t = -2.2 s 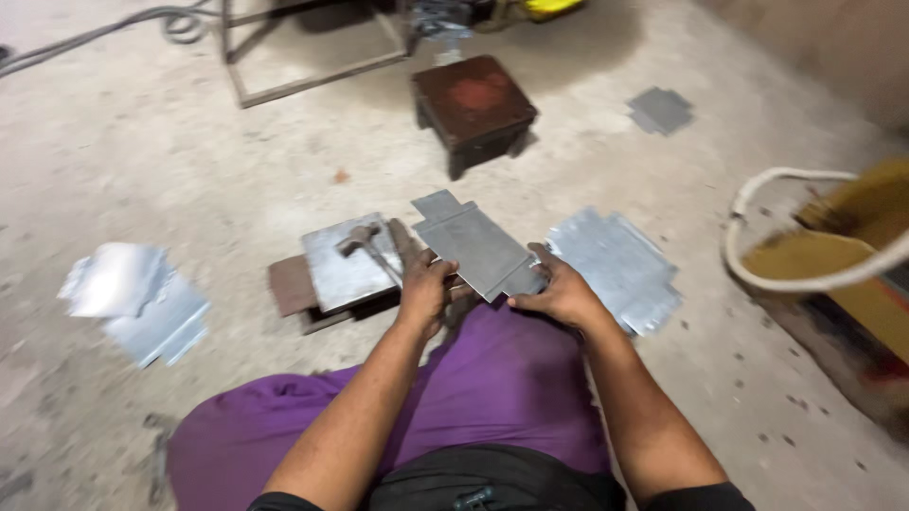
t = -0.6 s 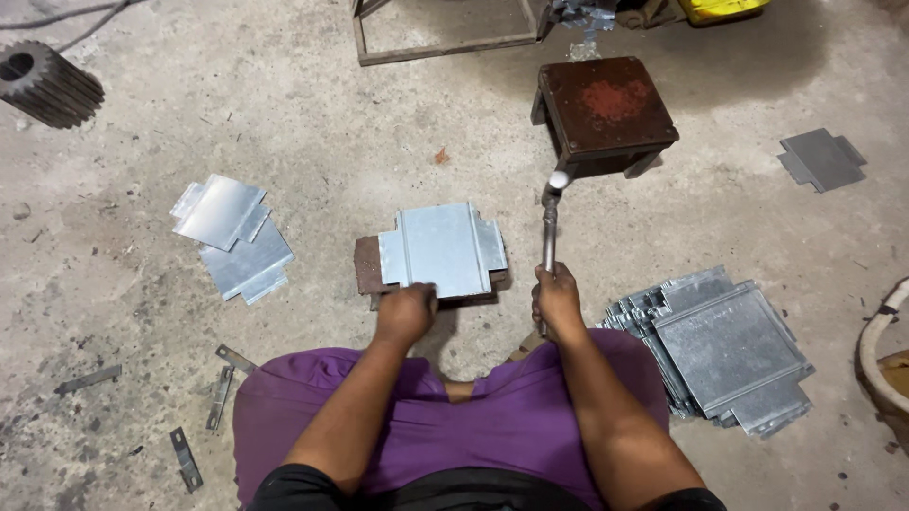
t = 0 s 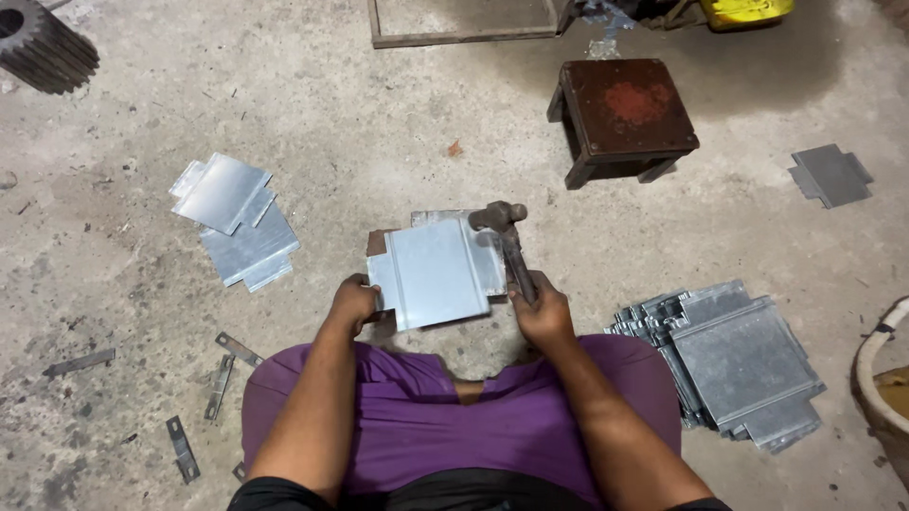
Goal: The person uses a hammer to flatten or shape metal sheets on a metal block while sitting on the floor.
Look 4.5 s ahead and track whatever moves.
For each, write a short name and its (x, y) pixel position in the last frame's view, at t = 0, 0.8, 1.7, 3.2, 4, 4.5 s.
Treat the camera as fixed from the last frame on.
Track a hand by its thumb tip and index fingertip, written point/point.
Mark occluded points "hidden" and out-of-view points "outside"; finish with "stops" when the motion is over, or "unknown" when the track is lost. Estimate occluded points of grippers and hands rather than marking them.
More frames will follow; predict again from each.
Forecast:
ball-peen hammer: (508, 241) (478, 245) (570, 146) (513, 231) (485, 241) (553, 219)
left hand: (380, 283)/(378, 282) (396, 283)/(356, 263) (393, 278)/(356, 260) stops
right hand: (513, 291)/(520, 277) (502, 287)/(508, 254) (547, 224)/(565, 198) (512, 273)/(522, 248) (499, 281)/(504, 260) (532, 253)/(546, 232)

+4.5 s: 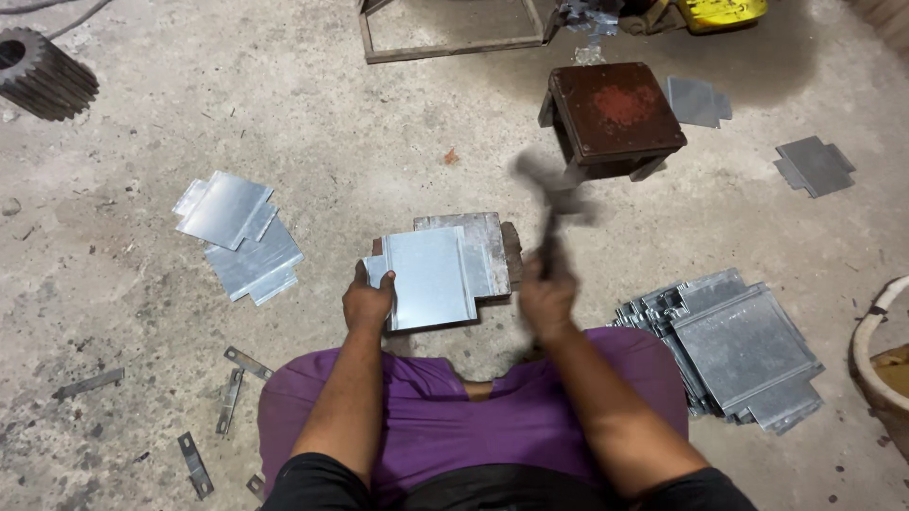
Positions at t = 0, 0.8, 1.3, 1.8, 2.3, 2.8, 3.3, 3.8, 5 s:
ball-peen hammer: (551, 213) (482, 249) (580, 199) (603, 123) (513, 179) (487, 253) (560, 219) (605, 148) (532, 145)
right hand: (532, 248)/(545, 227) (503, 283)/(510, 262) (542, 249)/(559, 229) (566, 210)/(589, 179) (526, 242)/(534, 221) (506, 297)/(513, 277) (531, 264)/(546, 231) (568, 234)/(589, 201) (535, 225)/(547, 195)

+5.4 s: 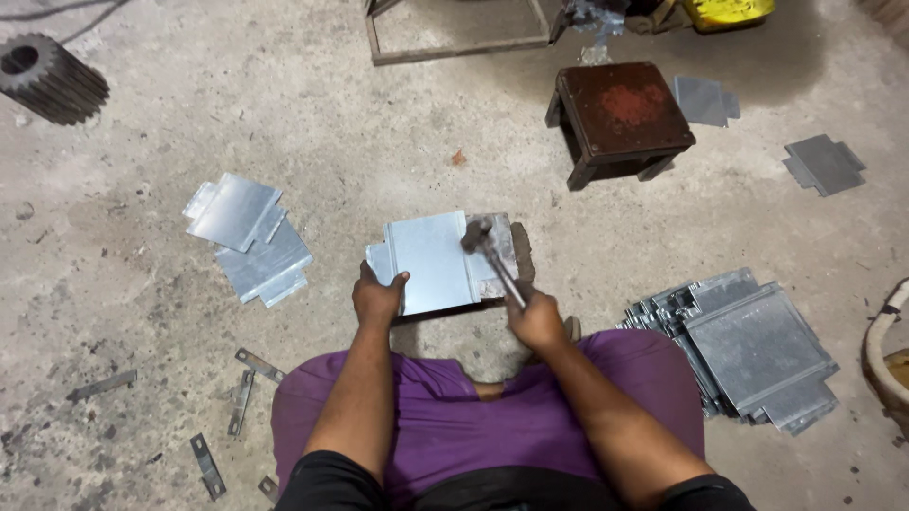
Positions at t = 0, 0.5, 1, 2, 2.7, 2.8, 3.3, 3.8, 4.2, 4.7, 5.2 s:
ball-peen hammer: (490, 254) (570, 222) (618, 146) (483, 248) (499, 236) (519, 193) (482, 262) (567, 248) (549, 165) (481, 244) (507, 258)
right hand: (510, 289)/(516, 273) (541, 262)/(553, 243) (582, 227)/(603, 194) (507, 293)/(513, 274) (516, 285)/(528, 263) (533, 256)/(544, 231) (505, 303)/(510, 281) (536, 287)/(543, 263) (549, 245)/(559, 215) (506, 291)/(513, 269) (510, 302)/(511, 282)

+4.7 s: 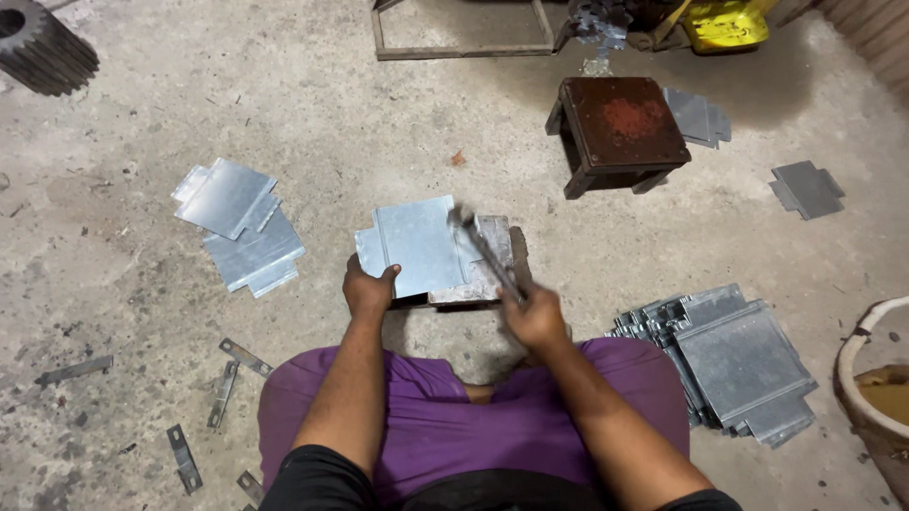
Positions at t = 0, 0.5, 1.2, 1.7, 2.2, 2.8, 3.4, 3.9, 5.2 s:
ball-peen hammer: (480, 244) (505, 259) (483, 273) (631, 237) (553, 182) (540, 183) (527, 216) (481, 276) (481, 291)
right hand: (503, 292)/(511, 270) (506, 303)/(508, 283) (506, 305)/(509, 286) (556, 275)/(562, 259) (551, 265)/(559, 242) (541, 255)/(552, 230) (535, 275)/(545, 253) (505, 319)/(509, 299) (499, 330)/(502, 309)

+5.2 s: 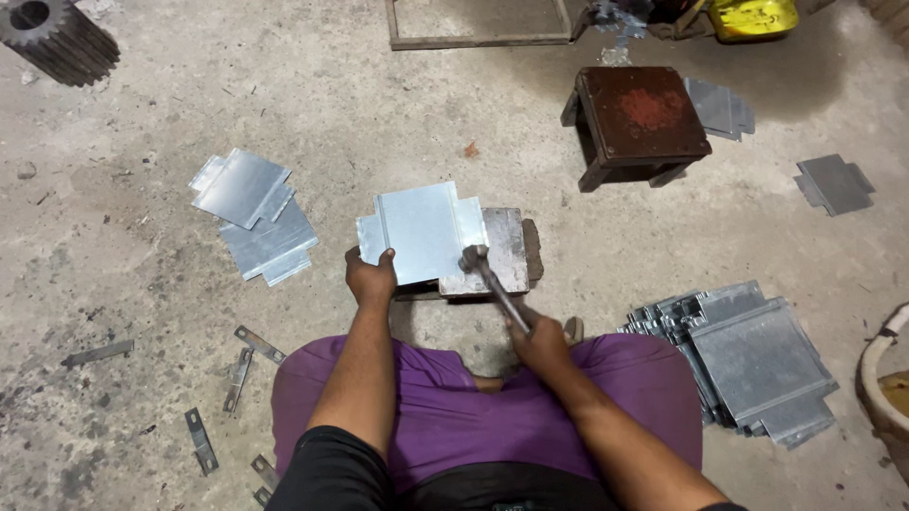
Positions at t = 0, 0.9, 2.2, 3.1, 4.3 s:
ball-peen hammer: (490, 280) (508, 271) (535, 268) (637, 190) (561, 178)
notched galvanized metal sheet: (422, 233) (420, 234) (451, 253) (438, 269) (442, 267)
left hand: (390, 252)/(360, 250) (387, 253)/(359, 252) (390, 276)/(391, 268) (407, 273)/(368, 250) (409, 269)/(373, 254)
right hand: (507, 319)/(510, 298) (514, 313)/(517, 296) (533, 303)/(529, 314) (581, 240)/(603, 216) (545, 236)/(548, 218)

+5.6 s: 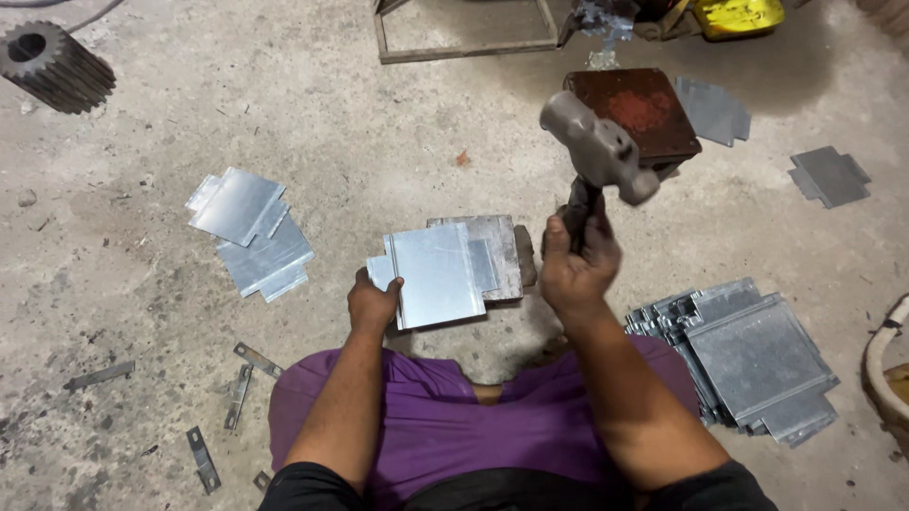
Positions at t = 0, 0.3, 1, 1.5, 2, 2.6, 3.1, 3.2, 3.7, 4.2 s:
ball-peen hammer: (592, 173) (481, 241) (488, 226) (483, 251) (519, 239) (539, 234) (536, 200) (537, 226) (541, 203) (515, 222)
right hand: (555, 224)/(559, 214) (490, 263)/(500, 240) (501, 262)/(509, 235) (492, 280)/(497, 258) (502, 268)/(503, 245) (517, 265)/(517, 255) (528, 250)/(528, 232) (519, 264)/(518, 254) (535, 249)/(537, 234) (520, 260)/(527, 237)

